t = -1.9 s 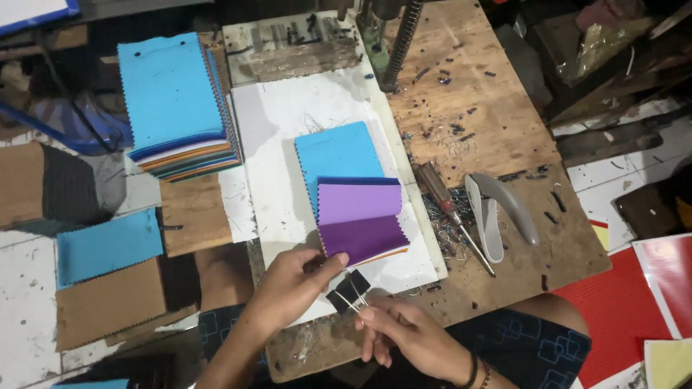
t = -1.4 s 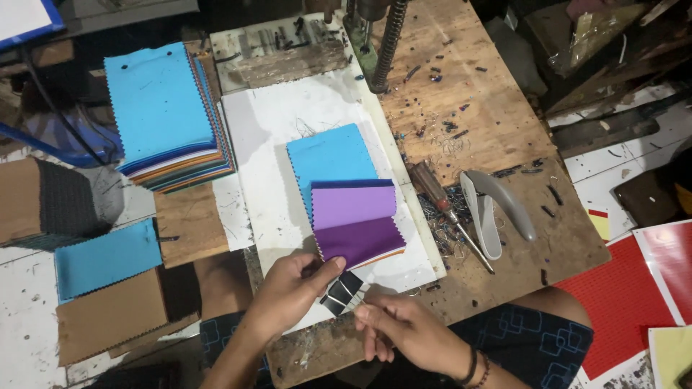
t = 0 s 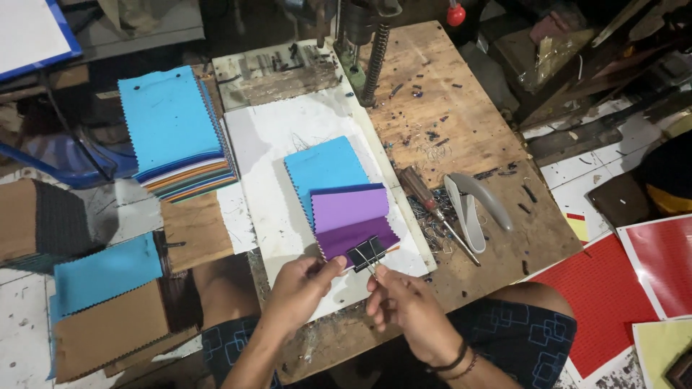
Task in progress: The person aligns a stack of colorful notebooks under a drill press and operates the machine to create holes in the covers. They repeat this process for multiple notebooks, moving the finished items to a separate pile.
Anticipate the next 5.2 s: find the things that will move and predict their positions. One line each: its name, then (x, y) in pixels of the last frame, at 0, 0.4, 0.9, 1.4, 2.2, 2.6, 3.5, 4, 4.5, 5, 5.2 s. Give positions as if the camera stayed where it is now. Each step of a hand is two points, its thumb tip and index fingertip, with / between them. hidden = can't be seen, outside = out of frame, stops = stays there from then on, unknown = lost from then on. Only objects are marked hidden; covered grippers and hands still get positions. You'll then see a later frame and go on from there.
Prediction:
blue-covered fabric swatch book: (339, 203) (339, 205) (338, 204) (338, 201) (343, 206) (341, 204) (328, 210) (330, 213) (321, 212) (322, 208) (323, 207)
black binder clip: (365, 254) (362, 254) (363, 256) (367, 270) hidden hidden (330, 285) (307, 289) (263, 264) (264, 258) (262, 256)
left hand: (342, 257)/(334, 287) (345, 259)/(341, 285) (330, 251)/(306, 254) (331, 250)/(314, 216) (295, 177)/(283, 150) (287, 160)/(290, 150) (297, 259)/(288, 223) (288, 274)/(285, 245) (275, 290)/(252, 273) (305, 283)/(298, 258) (286, 265)/(231, 238)
right hand: (380, 269)/(369, 295) (375, 266)/(359, 295) (404, 247)/(400, 265) (388, 196)/(378, 182) (377, 215)/(379, 202) (373, 214)/(373, 202) (382, 174)/(370, 150) (359, 154)/(354, 157) (364, 162)/(362, 161) (366, 168)/(371, 170) (366, 169)/(371, 165)

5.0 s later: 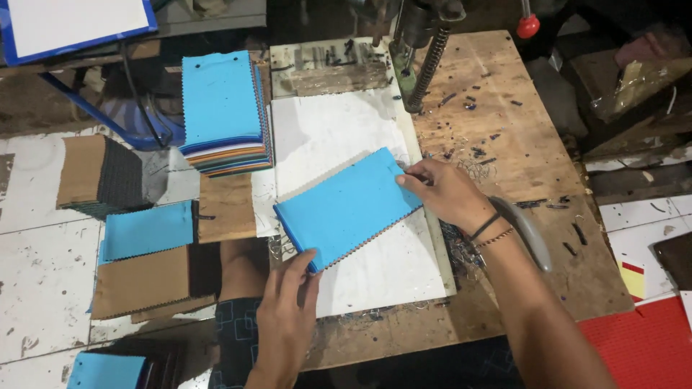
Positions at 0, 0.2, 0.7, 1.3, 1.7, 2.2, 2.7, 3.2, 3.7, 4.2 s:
blue-covered fabric swatch book: (348, 210) (350, 208) (350, 210) (352, 214) (351, 213) (365, 192) (354, 124) (353, 114) (355, 113) (358, 105)
black binder clip: (283, 247) (282, 245) (283, 249) (284, 255) (280, 250) hidden hidden hidden hidden (291, 105)
left hand: (318, 281)/(315, 255) (301, 260)/(255, 223) (313, 222)/(279, 235) (300, 217)/(272, 209) (301, 217)/(264, 201) (316, 187)/(289, 177) (307, 100)/(286, 94) (311, 86)/(285, 84) (311, 78)/(287, 86) (326, 144)/(322, 118)
right hand: (400, 177)/(406, 180) (400, 178)/(407, 175) (399, 181)/(405, 173) (398, 174)/(404, 173) (379, 167)/(399, 171) (408, 155)/(417, 149) (417, 108)/(415, 103) (412, 105)/(415, 102) (418, 101)/(418, 100) (419, 102)/(410, 105)

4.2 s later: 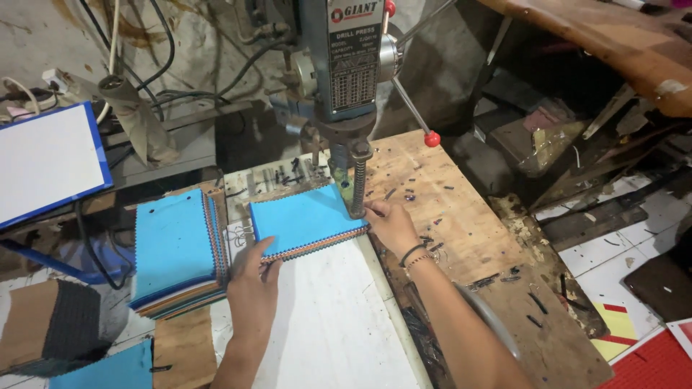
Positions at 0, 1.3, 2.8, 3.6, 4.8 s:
blue-covered fabric swatch book: (306, 221) (306, 222) (307, 223) (316, 222) (292, 221)
black binder clip: (242, 234) (241, 235) (247, 235) (262, 230) (226, 239)
drill press feed handle with red knobs: (394, 58) (394, 58) (394, 58) (394, 58) (405, 35)
left hand: (280, 264)/(274, 240) (279, 266)/(273, 242) (283, 266)/(276, 242) (289, 269)/(278, 244) (322, 234)/(304, 204)
right hand: (361, 209)/(354, 211) (359, 234)/(366, 213) (372, 219)/(373, 209) (373, 211)/(369, 206) outside

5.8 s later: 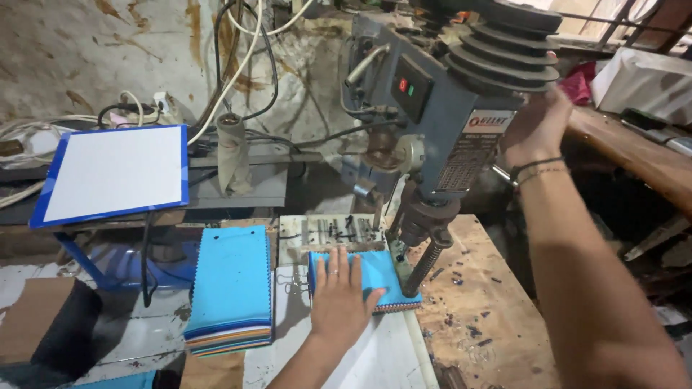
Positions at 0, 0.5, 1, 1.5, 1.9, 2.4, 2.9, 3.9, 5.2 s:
drill press feed handle with red knobs: (500, 169) (499, 143) (512, 134) (514, 140) (514, 142) (505, 148) (507, 151) (503, 153) (504, 157)
left hand: (387, 290)/(357, 255) (397, 287)/(387, 259) (373, 296)/(339, 259) (363, 322)/(324, 260) stops
right hand: (544, 79)/(524, 68) (568, 45)/(560, 64) (613, 86)/(590, 117) (584, 113)/(600, 149) (535, 126)/(599, 154) (526, 140)/(575, 174) (534, 154)/(560, 186) (531, 153)/(564, 179) (559, 154)/(565, 185)

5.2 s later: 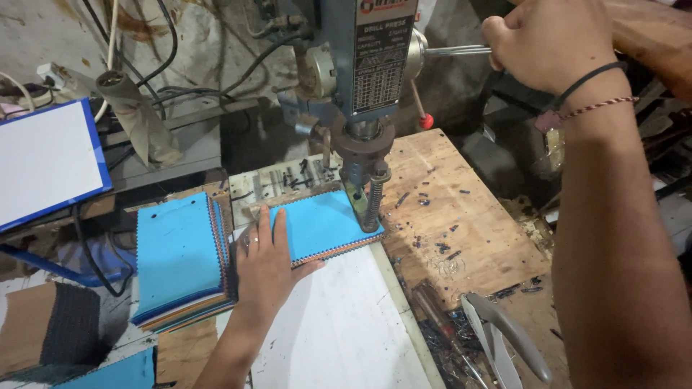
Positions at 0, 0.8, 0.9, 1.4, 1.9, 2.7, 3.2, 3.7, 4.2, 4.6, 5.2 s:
drill press feed handle with red knobs: (443, 52) (443, 55) (443, 55) (444, 58) (444, 58) (445, 61) (446, 64) (446, 67) stops
right hand: (498, 30)/(509, 70) (498, 30)/(503, 74) (500, 31)/(502, 73) (500, 32)/(504, 78) (505, 36)/(533, 80) (504, 44)/(534, 88) (501, 48)/(531, 93) (453, 85)/(513, 117) (459, 90)/(478, 72) (459, 92)/(475, 79) (457, 96)/(473, 89)

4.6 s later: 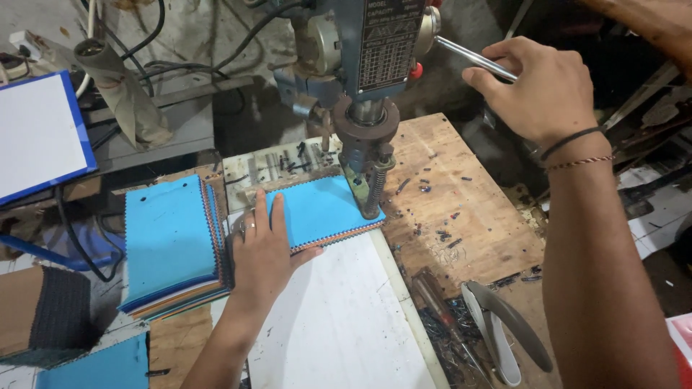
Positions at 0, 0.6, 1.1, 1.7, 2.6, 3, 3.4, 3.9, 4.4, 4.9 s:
right hand: (470, 72)/(486, 58) (466, 77)/(484, 70) (470, 70)/(513, 110) (492, 80)/(513, 107) (497, 85)/(516, 109) (493, 86)/(498, 110) (487, 80)/(499, 112) (483, 84)/(500, 117) (468, 80)/(498, 119) (465, 81)/(493, 122)

